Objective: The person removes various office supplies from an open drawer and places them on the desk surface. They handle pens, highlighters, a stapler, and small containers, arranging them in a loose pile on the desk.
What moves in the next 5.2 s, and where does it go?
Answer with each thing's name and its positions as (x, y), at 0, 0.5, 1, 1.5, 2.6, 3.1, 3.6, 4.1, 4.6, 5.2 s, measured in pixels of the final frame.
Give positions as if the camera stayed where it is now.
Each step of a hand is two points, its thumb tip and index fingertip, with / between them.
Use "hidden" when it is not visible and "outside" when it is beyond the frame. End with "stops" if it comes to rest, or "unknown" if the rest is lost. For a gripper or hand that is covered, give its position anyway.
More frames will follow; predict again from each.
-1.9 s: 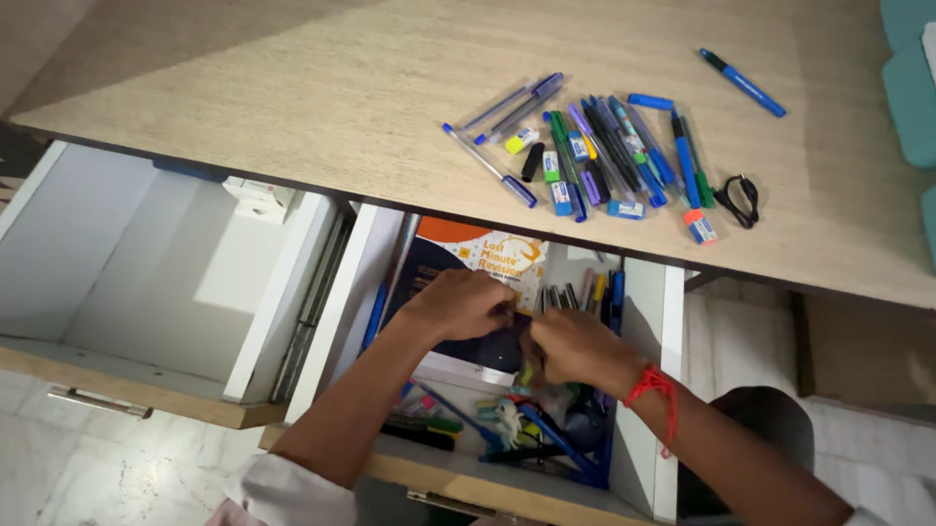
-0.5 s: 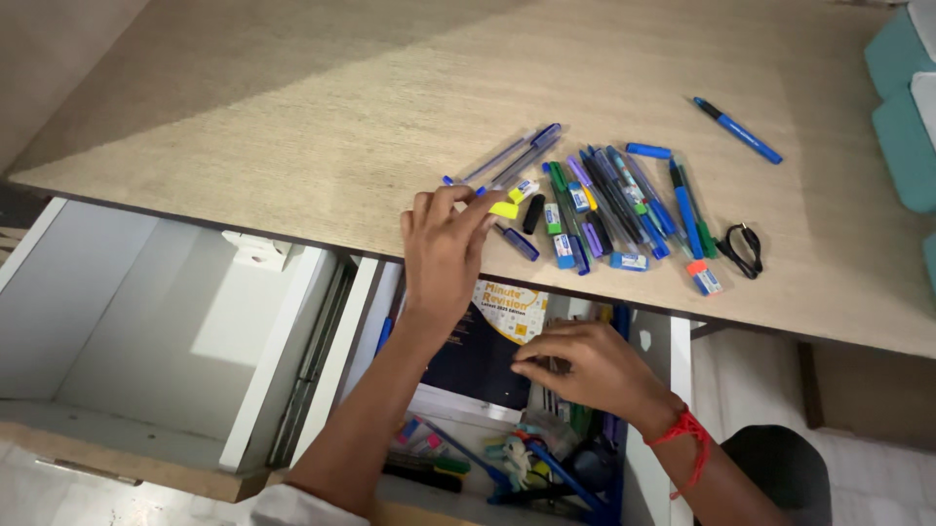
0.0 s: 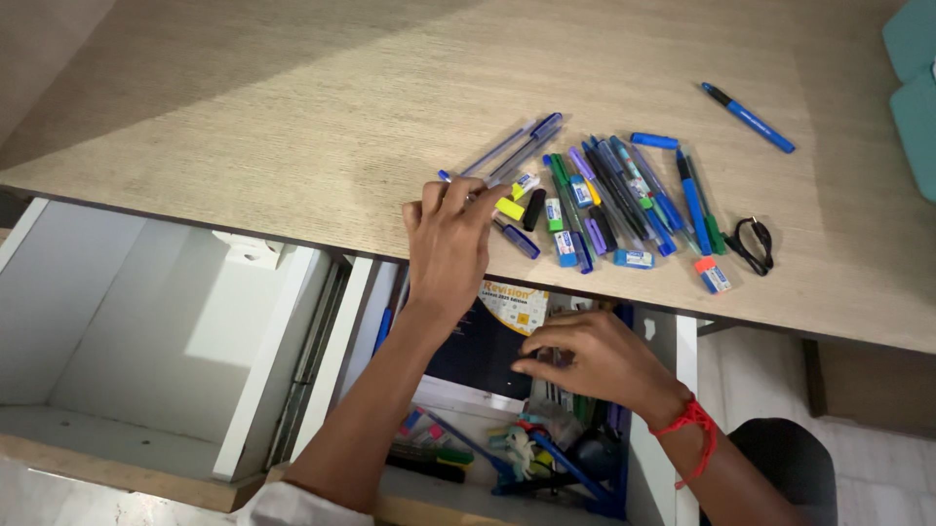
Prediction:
small clear plastic bag: hidden hidden (546, 434) (542, 431) (553, 306) (567, 302) (557, 295) (429, 201) (421, 190) (417, 179)
left hand: (482, 223)/(507, 188) (483, 220)/(502, 183) (499, 378)/(513, 375) (501, 398)/(507, 389) (549, 301)/(534, 287) (556, 305)/(552, 268) (546, 302)/(549, 281) (416, 227)/(421, 209) (420, 209)/(418, 187) (442, 211)/(440, 185)
right hand: (518, 372)/(529, 354) (525, 367)/(532, 353) (566, 415)/(555, 412) (560, 460)/(560, 440) (563, 327)/(566, 295) (578, 322)/(593, 264) (581, 318)/(598, 258) (558, 322)/(562, 294) (552, 324)/(554, 300) (554, 324)/(555, 298)

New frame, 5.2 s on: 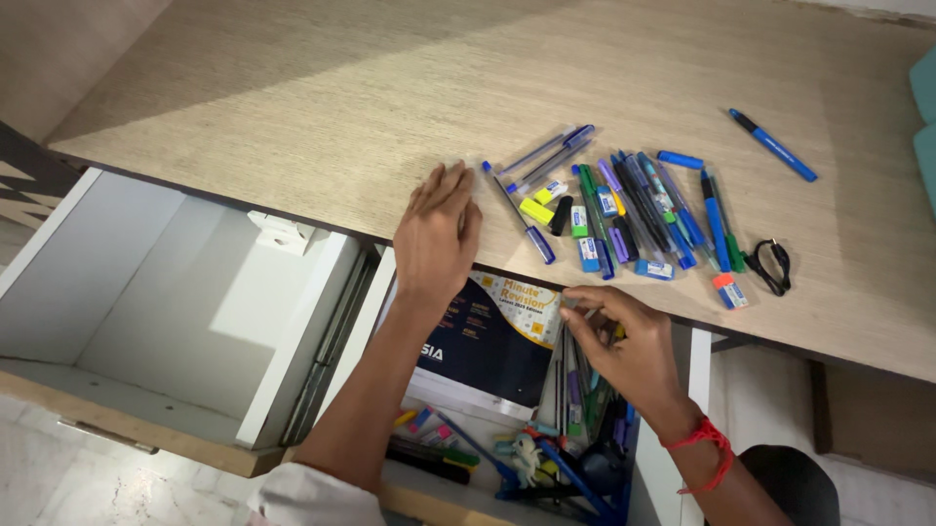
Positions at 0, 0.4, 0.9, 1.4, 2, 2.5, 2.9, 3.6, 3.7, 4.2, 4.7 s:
black and silver pencil: hidden hidden (553, 397) (557, 396) (559, 375) (625, 303) (565, 275) (702, 203) (691, 200) (680, 216) (681, 202)
left hand: (469, 201)/(469, 176) (472, 203)/(471, 172) (559, 340)/(559, 338) (528, 368)/(525, 364) (541, 366)/(527, 368) (554, 325)/(561, 323) (491, 246)/(494, 232) (474, 222)/(472, 206) (484, 226)/(480, 207) (497, 236)/(495, 211) (518, 252)/(518, 233)
right hand: (567, 316)/(569, 292) (562, 319)/(565, 310) (574, 382)/(557, 367) (571, 388)/(559, 375) (560, 358)/(563, 346) (709, 291)/(721, 282) (639, 320)/(648, 306) (714, 284)/(732, 276) (709, 280)/(728, 272) (702, 274)/(719, 265) (709, 274)/(722, 265)

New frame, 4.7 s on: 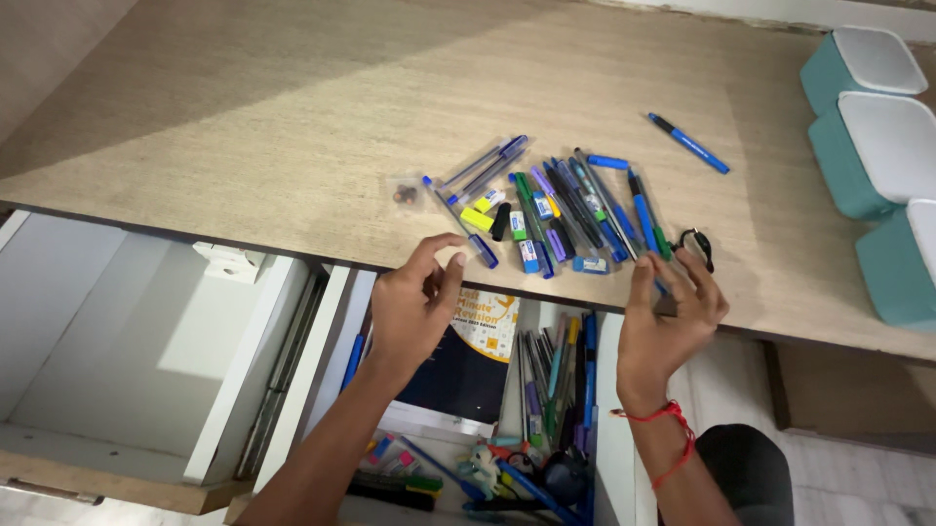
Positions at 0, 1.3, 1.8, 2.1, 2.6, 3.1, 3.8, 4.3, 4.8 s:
light blue pen cap: (506, 441) (501, 438) (496, 402) (503, 334) (516, 328) (521, 300) (576, 237) stops
left hand: (461, 260)/(459, 243) (454, 414)/(460, 398) (458, 385)/(467, 385) (481, 337)/(491, 326) (517, 346)/(513, 319) (516, 311)/(512, 321) (512, 365)/(494, 356) (506, 373)/(500, 355) (490, 400)/(478, 381)
right hand: (639, 266)/(649, 257) (532, 438)/(511, 431) (511, 416)/(513, 397) (507, 345)/(514, 328) (529, 334)/(533, 317) (533, 314)/(539, 292) (577, 253)/(586, 250) (581, 254)/(589, 252) (519, 350)/(519, 338)

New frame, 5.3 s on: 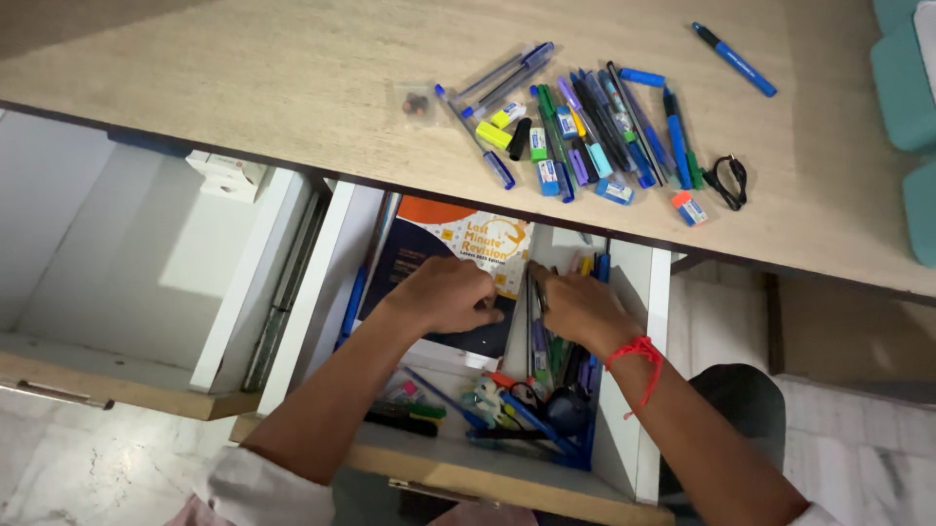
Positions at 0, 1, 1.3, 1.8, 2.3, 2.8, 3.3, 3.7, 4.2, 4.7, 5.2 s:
black and silver pencil: (528, 321) (526, 341) (522, 338) (542, 300) (541, 246) (497, 186) (658, 126) (654, 127) (631, 129) stops
left hand: (498, 323)/(478, 310) (496, 319)/(476, 309) (490, 315)/(472, 310) (538, 283)/(515, 285) (532, 242)/(535, 231) (472, 178)/(479, 166) (499, 202)/(503, 211) (516, 219)/(516, 220) (516, 218)/(517, 221) (537, 301)/(530, 297) (493, 329)/(478, 313)
right hand: (558, 310)/(532, 262) (519, 323)/(525, 308) (507, 331)/(519, 310) (548, 247)/(562, 244) (559, 248)/(581, 234) (571, 245)/(582, 229) (673, 198)/(688, 191) (667, 190)/(686, 179) (661, 192)/(678, 183) (561, 263)/(563, 257) (551, 316)/(537, 306)

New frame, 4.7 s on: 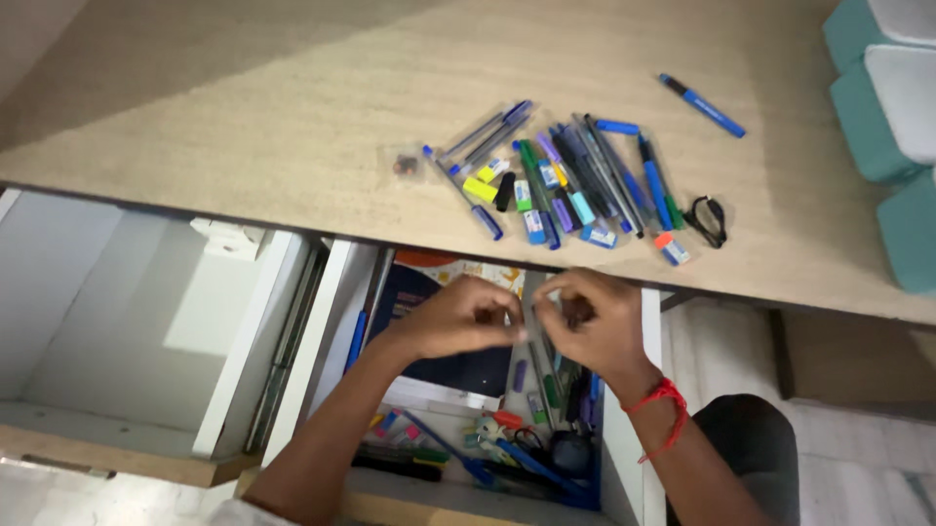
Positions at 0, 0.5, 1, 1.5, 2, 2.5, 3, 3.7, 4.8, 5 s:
black and silver pencil: (540, 384) (540, 384) (537, 388) (529, 361) (519, 297) (482, 241) (561, 205) (614, 184) (608, 176) (608, 176)
short black pencil: hidden hidden hidden hidden (529, 264) (486, 262) (452, 294) hidden (492, 309) (494, 318)
left hand: (524, 340)/(518, 336) (486, 369)/(471, 354) (489, 365)/(475, 351) (519, 341)/(507, 324) (514, 282)/(513, 288) (451, 223)/(465, 236) (455, 230)/(467, 222) (477, 243)/(480, 226) (512, 327)/(510, 329) (514, 334)/(509, 337)
right hand: (544, 302)/(545, 296) (543, 353)/(529, 343) (523, 365)/(535, 344) (512, 310)/(517, 298) (540, 274)/(554, 257) (542, 284)/(553, 262) (601, 255)/(613, 240) (644, 243)/(655, 230) (553, 332)/(530, 309) (566, 351)/(532, 306)

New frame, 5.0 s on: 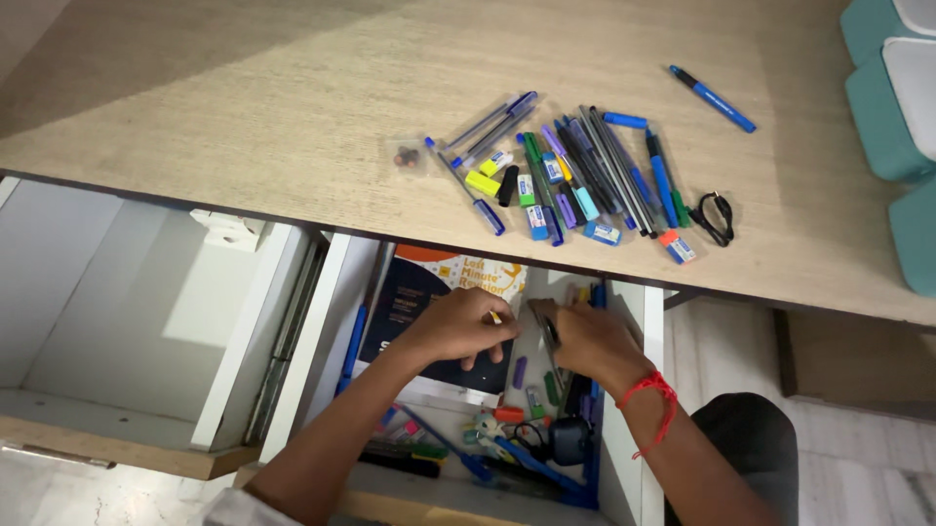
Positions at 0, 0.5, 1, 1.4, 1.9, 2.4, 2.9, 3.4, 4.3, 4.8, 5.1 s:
black and silver pencil: (550, 348) (554, 355) (557, 362) (558, 364) (538, 409) (543, 395) (523, 324) (497, 245) (649, 165) (633, 164) (630, 163)
left hand: (515, 332)/(510, 335) (513, 324)/(505, 336) (512, 323)/(506, 329) (512, 324)/(505, 333) (504, 375)/(520, 352) (533, 373)/(527, 364) (497, 273)/(497, 270) (408, 204)/(425, 194) (453, 230)/(448, 207) (500, 252)/(505, 230) (492, 244)/(497, 223)
right hand: (569, 350)/(534, 304) (546, 349)/(549, 333) (546, 365)/(554, 348) (548, 373)/(554, 364) (521, 383)/(530, 377) (536, 293)/(552, 331) (596, 272)/(558, 276) (565, 279)/(573, 258) (658, 237)/(673, 221) (638, 223)/(652, 214) (632, 222)/(644, 215)

